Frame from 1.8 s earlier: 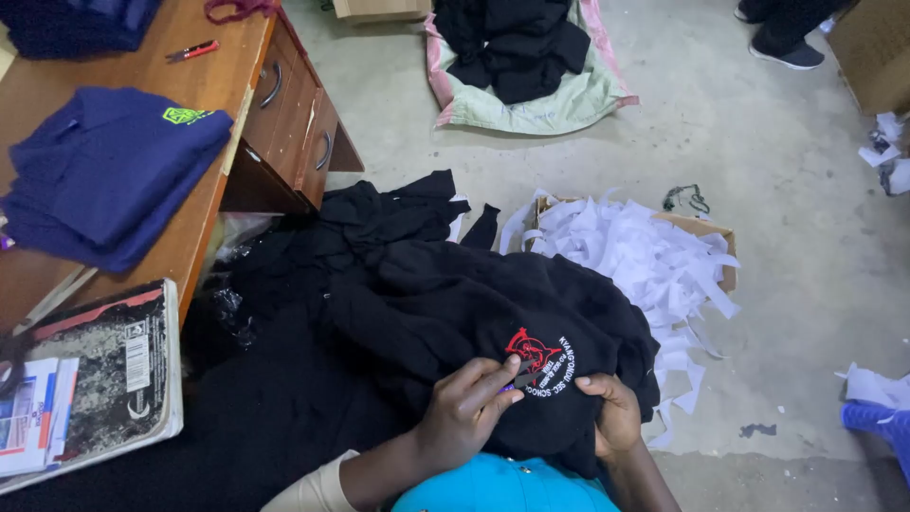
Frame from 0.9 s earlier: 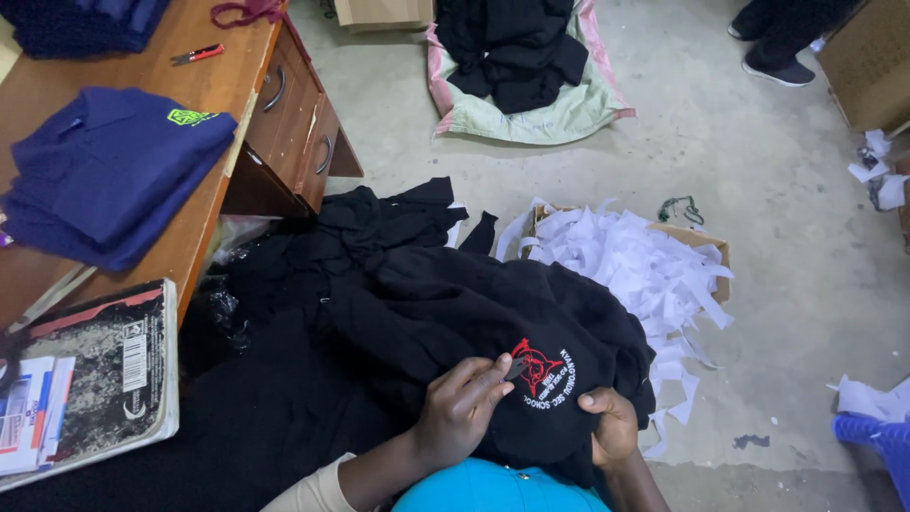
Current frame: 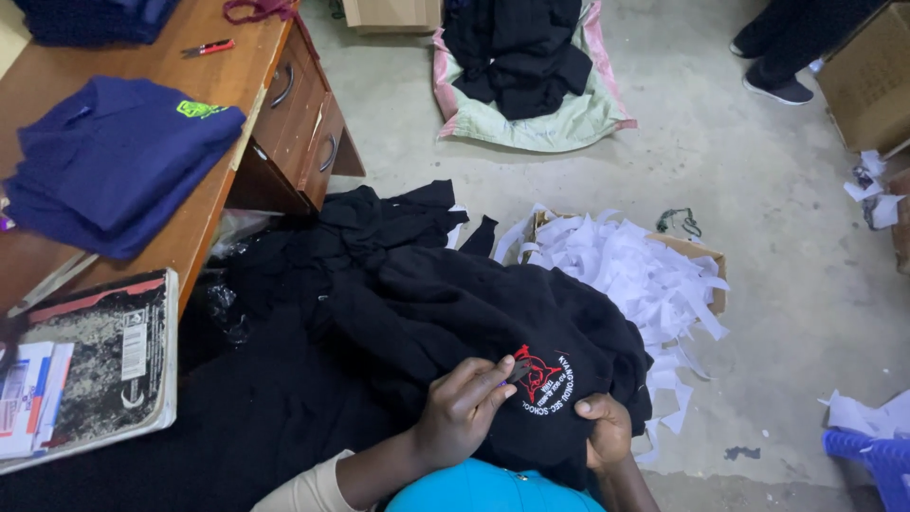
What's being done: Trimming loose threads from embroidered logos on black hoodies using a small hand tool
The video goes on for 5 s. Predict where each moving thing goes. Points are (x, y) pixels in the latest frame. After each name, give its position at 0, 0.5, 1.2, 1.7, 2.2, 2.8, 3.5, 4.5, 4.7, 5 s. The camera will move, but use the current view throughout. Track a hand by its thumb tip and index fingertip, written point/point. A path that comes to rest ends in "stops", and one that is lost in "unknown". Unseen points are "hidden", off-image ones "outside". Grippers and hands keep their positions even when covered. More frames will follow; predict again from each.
purple thread snips: (515, 375) (520, 380) (511, 373) (518, 379) (522, 385) (523, 384) (520, 380) (524, 398) (524, 397) (526, 388)
left hand: (509, 386)/(510, 360) (511, 387)/(517, 367) (507, 380)/(509, 361) (508, 392)/(511, 368) (513, 398)/(518, 375) (517, 398)/(517, 374) (512, 392)/(516, 376) (514, 404)/(523, 396) (513, 402)/(524, 392) (513, 398)/(526, 375)
right hand: (581, 407)/(557, 369) (582, 409)/(553, 369) (583, 412)/(552, 381) (584, 398)/(555, 363) (579, 396)/(560, 358) (575, 392)/(564, 361) (574, 394)/(558, 359) (569, 395)/(562, 358) (568, 394)/(563, 356) (562, 398)/(563, 357)

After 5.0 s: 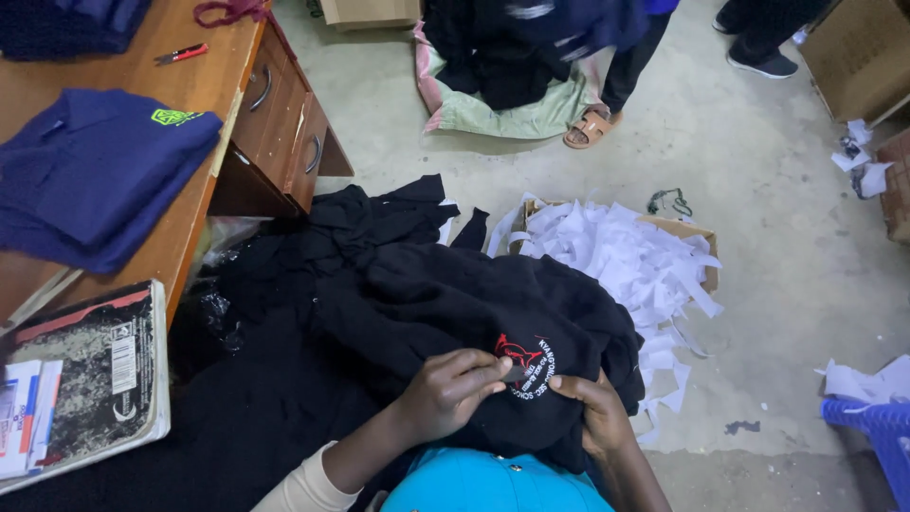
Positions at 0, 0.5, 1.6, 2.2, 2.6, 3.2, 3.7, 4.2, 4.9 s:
purple thread snips: (512, 374) (515, 381) (511, 379) (511, 380) (485, 377) (518, 375) (514, 375) (507, 382) (509, 388)

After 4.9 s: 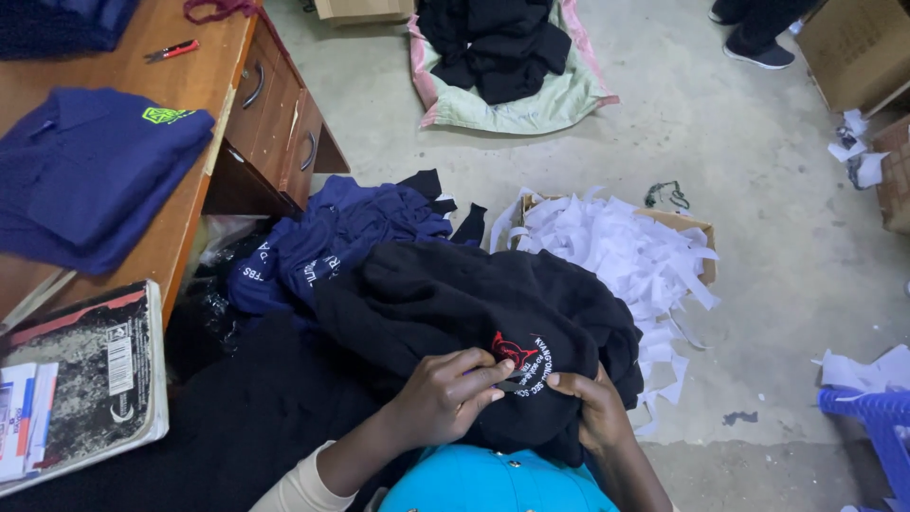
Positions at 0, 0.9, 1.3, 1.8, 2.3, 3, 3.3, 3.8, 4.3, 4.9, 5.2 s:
purple thread snips: (508, 385) (511, 380) (512, 378) (508, 374) (509, 379) (511, 376) (514, 374) (489, 334) (456, 316) (478, 419) (437, 325)
left hand: (499, 392)/(511, 365) (500, 383)/(510, 369) (501, 384)/(512, 368) (493, 383)/(504, 361) (495, 387)/(507, 368) (502, 383)/(509, 364) (504, 383)/(511, 362) (502, 329)/(505, 322) (475, 312)/(478, 315) (482, 459)/(522, 468) (449, 311)/(467, 296)
right hand: (548, 377)/(545, 339) (547, 381)/(543, 342) (547, 381)/(542, 342) (545, 387)/(541, 342) (544, 387)/(542, 346) (544, 389)/(537, 346) (545, 391)/(539, 347) (595, 301)/(606, 314) (574, 330)/(575, 355) (563, 383)/(550, 354) (564, 383)/(555, 343)

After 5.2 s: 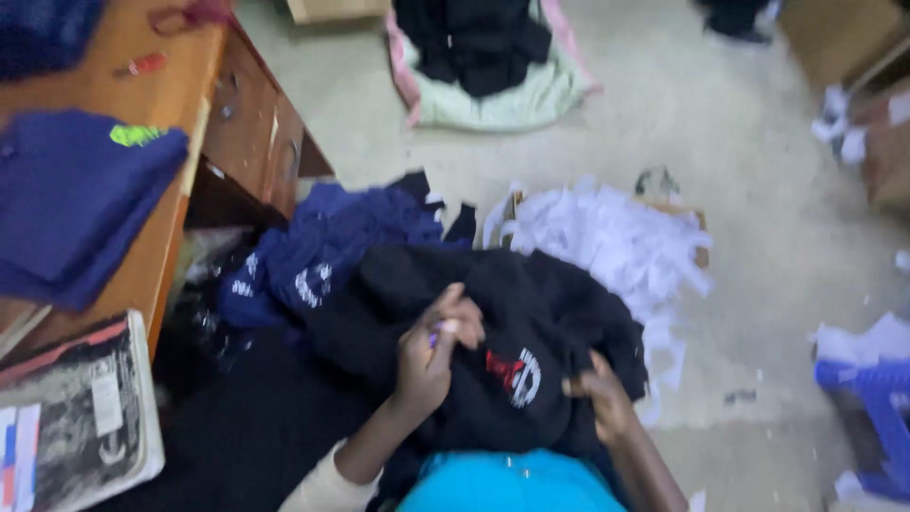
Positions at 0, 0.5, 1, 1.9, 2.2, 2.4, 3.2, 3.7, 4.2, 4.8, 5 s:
purple thread snips: (435, 337) (494, 349) (502, 394) (510, 380) (498, 394) (512, 394) (514, 388) (518, 389) (498, 356) (514, 392) (514, 392)
left hand: (447, 323)/(465, 306) (507, 355)/(508, 315) (505, 400)/(505, 378) (503, 389)/(506, 371) (505, 398)/(507, 369) (506, 402)/(513, 372) (501, 394)/(514, 379) (508, 395)/(517, 380) (495, 369)/(499, 340) (502, 401)/(514, 379) (501, 401)/(514, 377)
right hand: (563, 389)/(553, 348) (531, 381)/(523, 343) (544, 363)/(532, 343) (548, 371)/(541, 343) (545, 371)/(534, 341) (546, 370)/(533, 344) (541, 370)/(529, 346) (541, 374)/(529, 349) (553, 366)/(539, 338) (566, 351)/(539, 337) (566, 351)/(538, 338)

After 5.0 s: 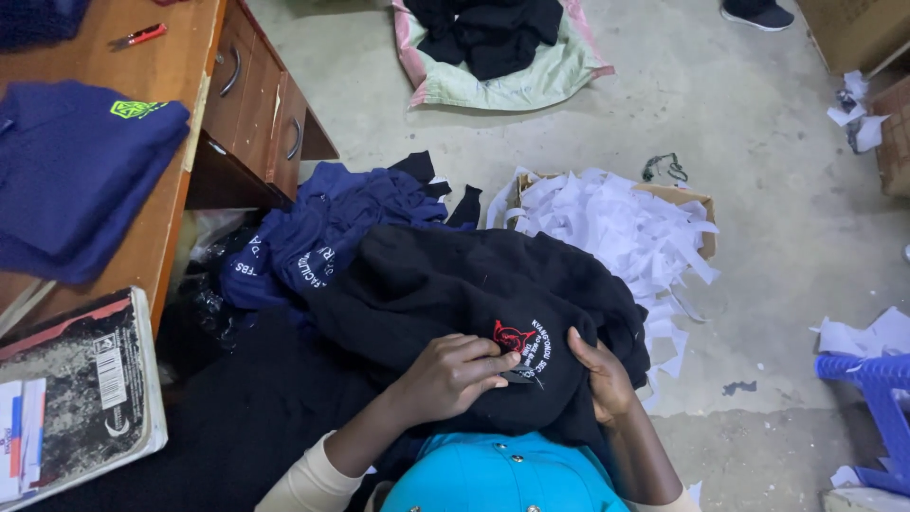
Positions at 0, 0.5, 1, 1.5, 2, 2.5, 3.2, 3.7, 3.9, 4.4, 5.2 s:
purple thread snips: (518, 373) (517, 371) (510, 372) (521, 368) (525, 366) (470, 418) (493, 365) (477, 345) (497, 354) (508, 357) (506, 360)
left hand: (505, 382)/(517, 358) (505, 381)/(514, 360) (503, 375)/(514, 367) (511, 375)/(520, 357) (517, 371)/(525, 358) (496, 442)/(515, 456) (514, 357)/(501, 362) (494, 339)/(493, 321) (493, 367)/(499, 319) (501, 368)/(512, 341) (500, 368)/(506, 341)
right hand: (569, 330)/(541, 319) (567, 331)/(541, 318) (565, 333)/(538, 321) (564, 334)/(542, 322) (566, 330)/(535, 322) (577, 327)/(538, 332) (576, 339)/(542, 337) (580, 339)/(546, 336) (584, 337)/(549, 336) stops

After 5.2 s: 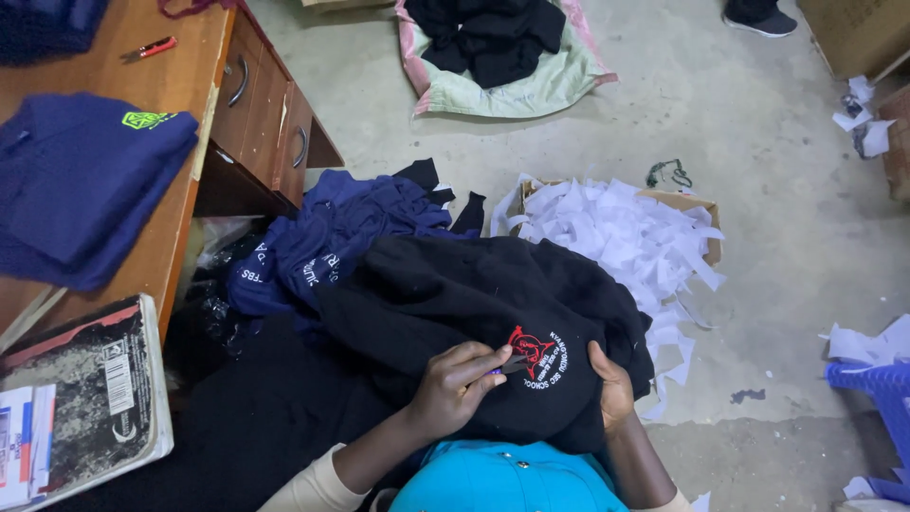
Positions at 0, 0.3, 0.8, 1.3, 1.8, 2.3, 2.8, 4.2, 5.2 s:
left hand: (504, 375)/(509, 348) (504, 379)/(511, 350) (509, 383)/(512, 352) (512, 381)/(513, 351) (508, 376)/(515, 350) (503, 371)/(508, 340) (503, 371)/(509, 340) (535, 487)/(567, 496) (475, 308)/(495, 292)

